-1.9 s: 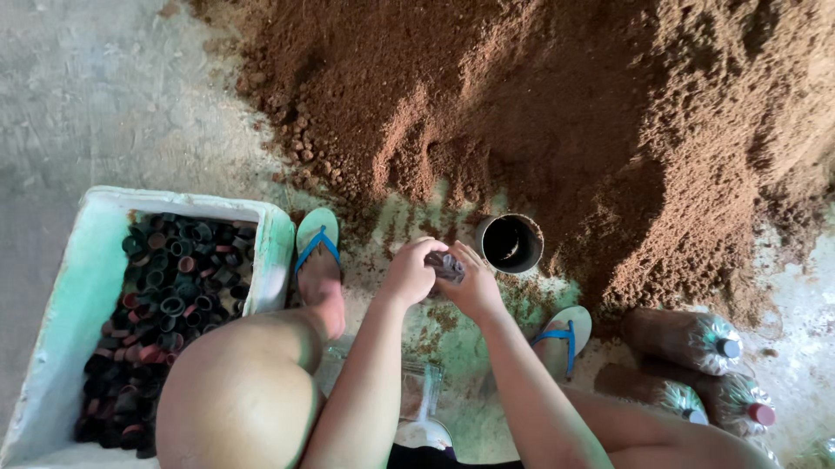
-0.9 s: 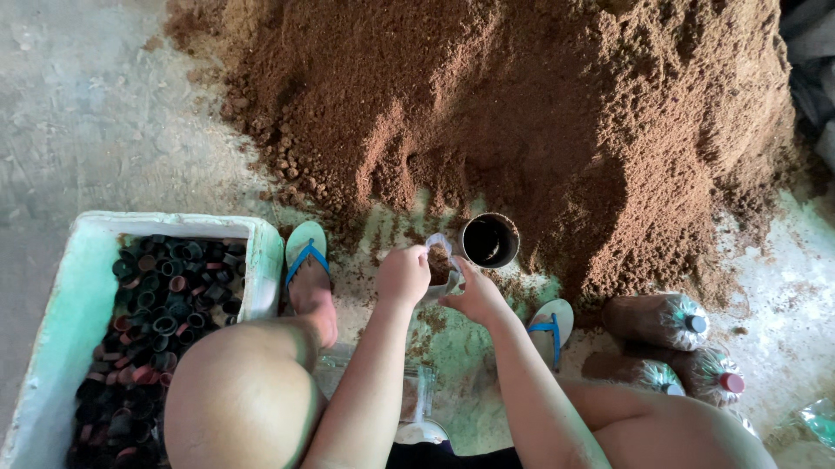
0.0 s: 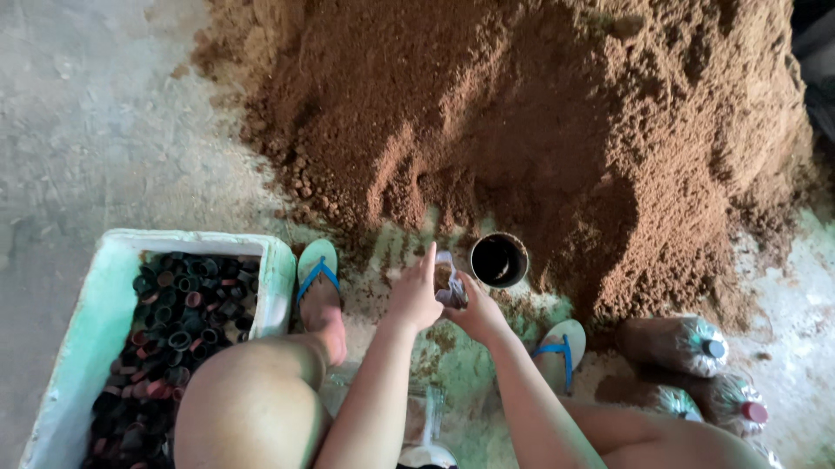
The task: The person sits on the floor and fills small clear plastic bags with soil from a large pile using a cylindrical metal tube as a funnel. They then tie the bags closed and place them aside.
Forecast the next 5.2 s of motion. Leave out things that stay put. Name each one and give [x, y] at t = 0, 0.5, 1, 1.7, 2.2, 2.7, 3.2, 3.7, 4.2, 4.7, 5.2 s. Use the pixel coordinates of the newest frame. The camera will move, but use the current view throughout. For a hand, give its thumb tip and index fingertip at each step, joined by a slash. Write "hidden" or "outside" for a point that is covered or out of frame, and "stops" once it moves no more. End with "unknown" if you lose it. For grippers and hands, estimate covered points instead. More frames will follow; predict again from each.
clear plastic bag of soil: [447, 283] [450, 298] [450, 290] [444, 289] [440, 289] [431, 302] [442, 298] [433, 298] [435, 279] [432, 286] [434, 290]
left hand: [435, 305]/[432, 245] [447, 292]/[450, 290] [453, 294]/[453, 299] [452, 297]/[449, 268] [447, 295]/[447, 312] [423, 265]/[423, 255] [437, 295]/[441, 300] [422, 280]/[417, 278] [405, 275]/[411, 286] [415, 279]/[415, 282] [426, 276]/[423, 277]
right hand: [438, 312]/[456, 270] [430, 319]/[457, 272] [444, 312]/[445, 287] [432, 304]/[431, 286] [432, 304]/[438, 279] [436, 290]/[438, 276] [433, 301]/[434, 285] [438, 290]/[438, 273] [450, 259]/[448, 261] [434, 283]/[438, 277] [441, 275]/[441, 278]

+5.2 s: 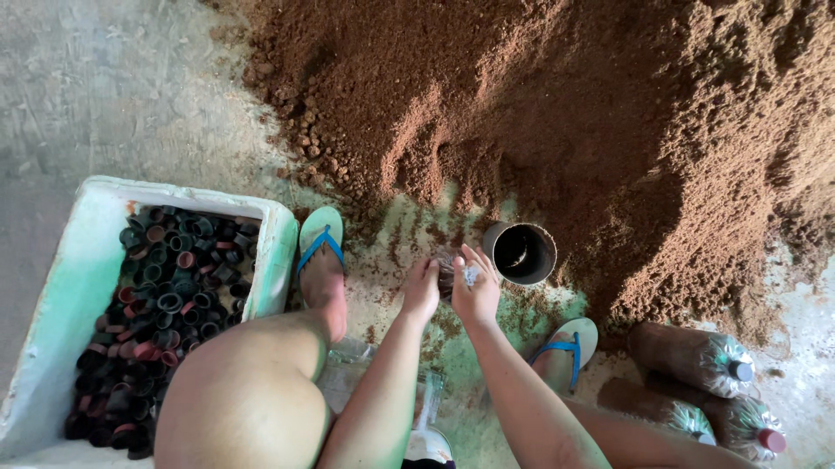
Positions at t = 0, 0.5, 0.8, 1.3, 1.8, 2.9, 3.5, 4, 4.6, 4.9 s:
left hand: [441, 260]/[436, 259] [433, 249]/[437, 259] [435, 261]/[431, 255] [456, 267]/[457, 255] [417, 201]/[423, 215] [245, 294]/[251, 287] [224, 298]/[238, 295] [231, 269]/[226, 265] [217, 268]/[229, 272] [242, 283]/[240, 278]
right hand: [458, 261]/[457, 263] [454, 253]/[460, 253] [445, 258]/[454, 258] [449, 259]/[459, 254] [425, 201]/[426, 203] [268, 278]/[249, 264] [254, 268]/[233, 257] [264, 264]/[241, 253] [254, 270]/[235, 254] [241, 288]/[232, 267]

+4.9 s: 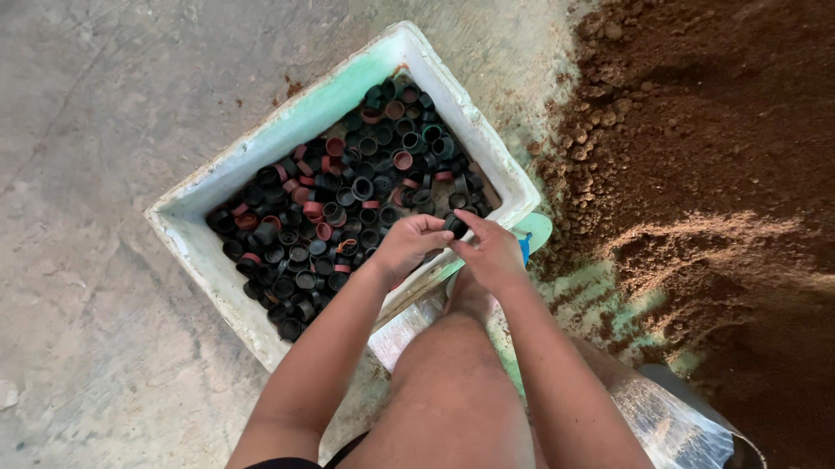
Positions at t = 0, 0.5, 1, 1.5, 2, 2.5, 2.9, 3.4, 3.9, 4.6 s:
black plastic ring: hidden hidden hidden [399, 225] [418, 224] [453, 227] [455, 221] [458, 223] [459, 226] [472, 225]
black plastic cap: hidden hidden hidden hidden hidden hidden hidden hidden [396, 244] [421, 241]
left hand: [450, 236]/[448, 227] [444, 218]/[451, 215] [420, 219]/[429, 220] [405, 227]/[402, 218] [427, 231]/[419, 212] [452, 242]/[452, 217] [455, 241]/[447, 210] [448, 224]/[454, 210] [400, 250]/[404, 230] [438, 250]/[429, 245]
right hand: [451, 244]/[455, 215] [454, 238]/[463, 211] [452, 251]/[461, 212] [455, 247]/[463, 213] [455, 246]/[461, 214] [457, 238]/[459, 218] [466, 231]/[464, 208] [452, 240]/[461, 216] [450, 241]/[459, 220] [463, 238]/[473, 214]

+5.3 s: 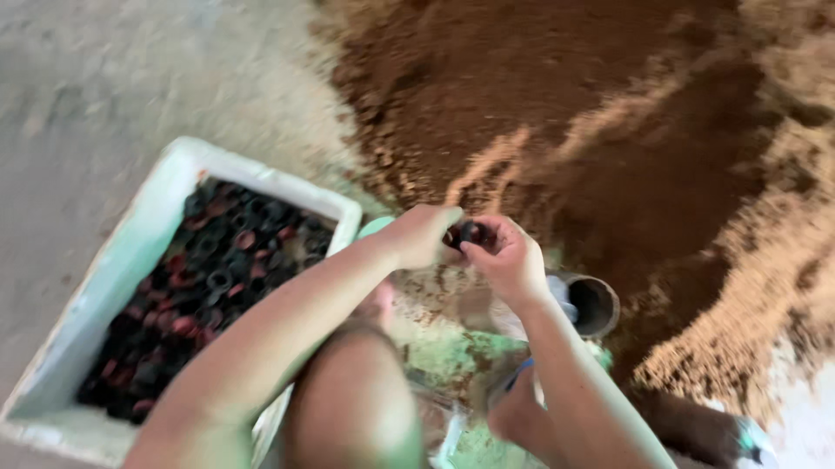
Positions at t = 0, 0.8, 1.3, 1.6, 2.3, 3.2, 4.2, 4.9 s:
clear plastic bag of soil: [502, 310] [542, 313] [531, 317] [540, 316] [531, 317] [525, 312] stops
black plastic ring: [474, 233] [527, 296] [552, 325] hidden hidden hidden [545, 322] [533, 321]
left hand: [466, 260]/[456, 236] [523, 325]/[539, 294] [529, 324]/[545, 293] [521, 324]/[527, 298] [522, 309]/[525, 305] [509, 307]/[507, 304] [521, 312]/[525, 310] [522, 305]/[526, 304]
right hand: [466, 244]/[475, 224] [541, 341]/[557, 298] [536, 319]/[536, 315] [572, 315]/[572, 305] [538, 331]/[537, 318] [536, 339]/[552, 299] [530, 320]/[530, 312] [519, 315]/[522, 311]

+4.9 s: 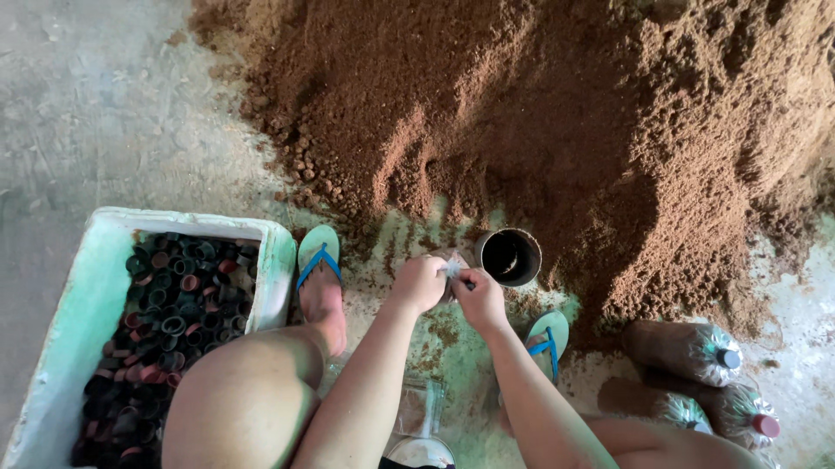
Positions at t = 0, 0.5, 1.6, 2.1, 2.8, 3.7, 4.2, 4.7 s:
black plastic ring: [467, 285] [470, 281] hidden hidden [472, 269] [460, 276] [463, 272] [459, 281]
left hand: [440, 274]/[450, 271] [440, 296]/[433, 245] [453, 279]/[461, 258] [456, 284]/[465, 269] [462, 267]/[450, 279] [463, 273]/[450, 275] [459, 280]/[452, 276] [460, 279]/[455, 272]
right hand: [452, 283]/[456, 278] [453, 283]/[459, 286] [450, 287]/[452, 277] [455, 292]/[448, 286] [466, 289]/[460, 261] [449, 289]/[466, 277] [458, 285]/[463, 271] [456, 296]/[454, 271]

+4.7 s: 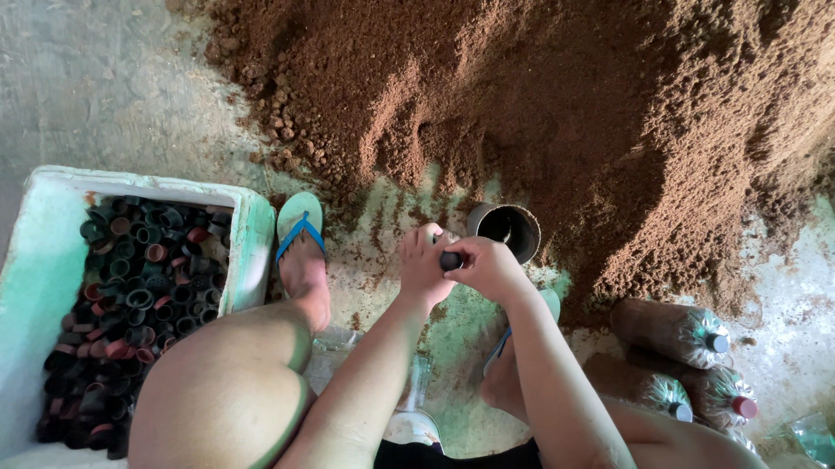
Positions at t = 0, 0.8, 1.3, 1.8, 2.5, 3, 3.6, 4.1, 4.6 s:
black plastic ring: [451, 261] [444, 254] stops
left hand: [452, 256]/[446, 249] [441, 267]/[438, 250] [447, 263]/[437, 250] [452, 268]/[436, 250] [450, 271]/[437, 255] [446, 261]/[438, 261] [437, 264]/[428, 261] [445, 267]/[442, 240] [444, 268]/[441, 257]
right hand: [447, 277]/[446, 249] [437, 265]/[446, 249] [447, 256]/[446, 244] [447, 267]/[449, 250] [438, 250]/[453, 273] [441, 256]/[449, 266] [433, 267]/[449, 276] [441, 251]/[452, 265] [442, 255]/[454, 267]

